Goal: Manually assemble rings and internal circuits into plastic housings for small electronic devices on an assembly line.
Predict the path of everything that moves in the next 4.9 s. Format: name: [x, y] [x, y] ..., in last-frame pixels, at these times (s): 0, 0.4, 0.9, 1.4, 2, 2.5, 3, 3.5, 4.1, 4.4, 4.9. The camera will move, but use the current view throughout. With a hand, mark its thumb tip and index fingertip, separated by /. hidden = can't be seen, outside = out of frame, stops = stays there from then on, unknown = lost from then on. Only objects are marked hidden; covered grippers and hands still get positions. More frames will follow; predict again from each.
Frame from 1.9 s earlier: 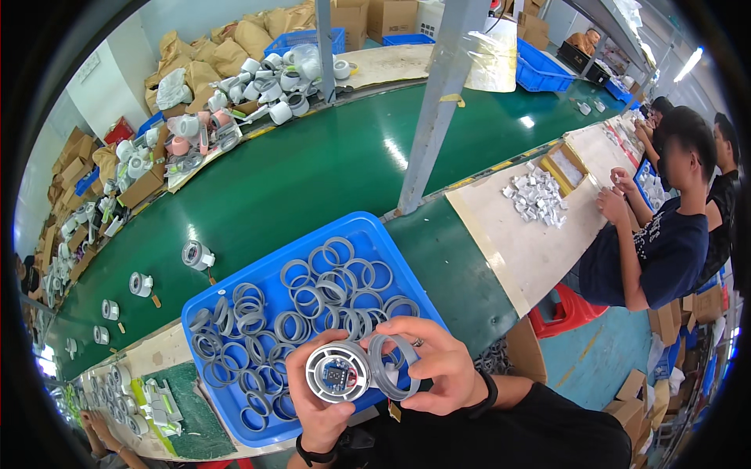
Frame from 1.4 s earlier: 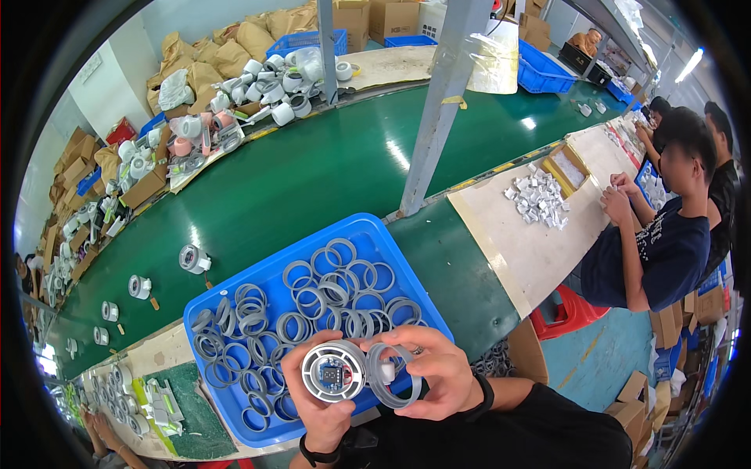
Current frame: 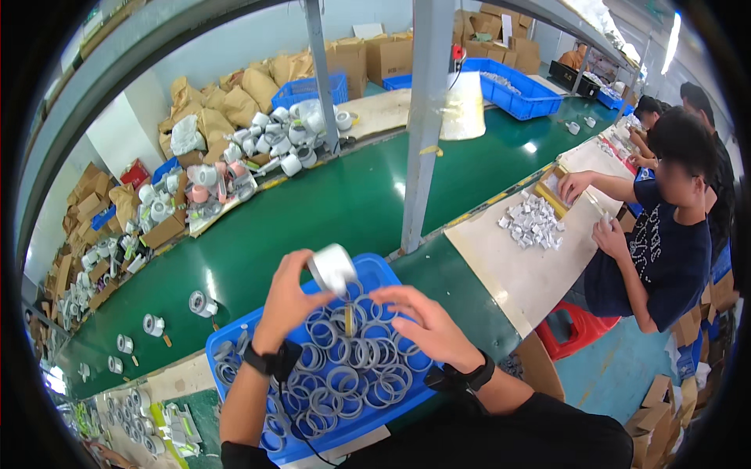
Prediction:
white round housing with circuit board: [333, 269] [283, 256] [236, 275] stops
grey plastic ring: [319, 272] [281, 253] [232, 272] stops
left hand: [332, 297]/[316, 260] [284, 269]/[268, 246] outside outside outside outside outside outside outside outside outside
right hand: [389, 326]/[378, 294] [393, 360]/[382, 343] [491, 415]/[496, 417] [501, 448]/[503, 454] [506, 457]/[509, 462] [495, 458]/[502, 459] [504, 458]/[512, 458] [509, 453]/[512, 450] [501, 466]/[499, 468] [505, 461]/[504, 463] [510, 468]/outside

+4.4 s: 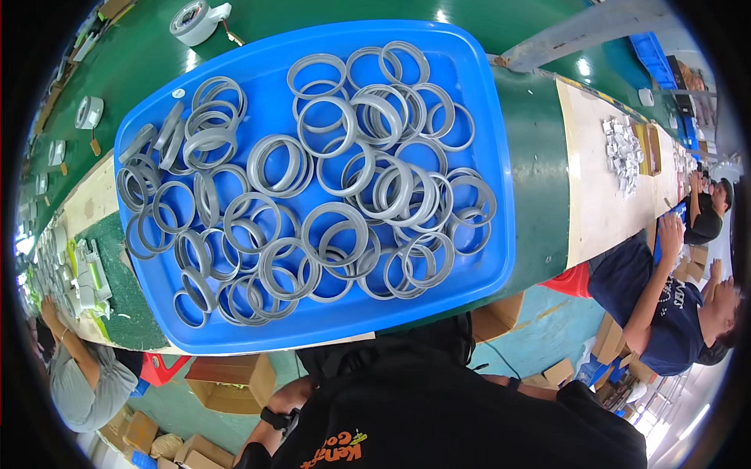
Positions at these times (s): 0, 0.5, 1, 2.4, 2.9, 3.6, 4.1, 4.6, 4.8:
left hand: [328, 399]/[327, 392] [324, 407]/[328, 402] [301, 426]/[301, 413] [199, 199]/[209, 182] [279, 123]/[284, 95] [277, 145]/[281, 119] [269, 139]/[273, 111] stops
right hand: [460, 386]/[454, 383] [455, 389]/[449, 387] [506, 362]/[500, 357] [424, 158]/[400, 148] [438, 88]/[422, 81] [406, 87]/[399, 88] stops

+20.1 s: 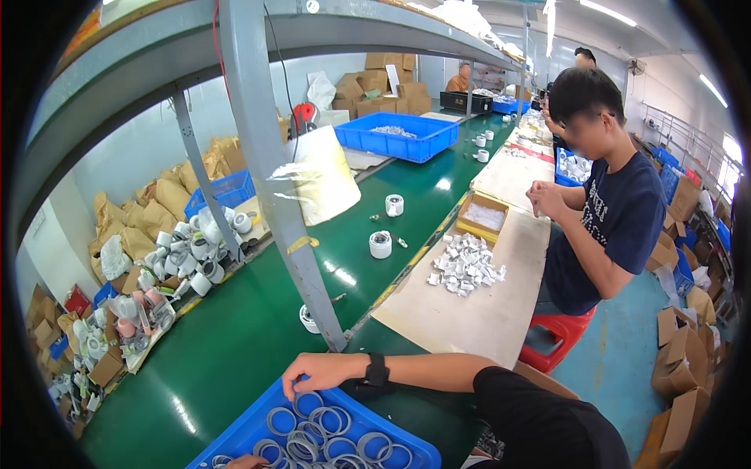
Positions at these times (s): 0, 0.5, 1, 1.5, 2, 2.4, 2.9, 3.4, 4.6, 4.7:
white round housing with circuit board: [310, 318] [310, 318] [310, 318] [310, 318] [310, 318] [303, 324] [241, 464] outside outside outside
grey plastic ring: hidden hidden outside outside [284, 330] [287, 327] outside outside stops
left hand: outside/[262, 462] outside outside outside outside outside/[240, 468] outside outside unknown
right hand: [300, 394]/[296, 401] outside outside outside [293, 367]/[263, 318] [298, 339]/[277, 323] outside/[210, 467] outside outside outside

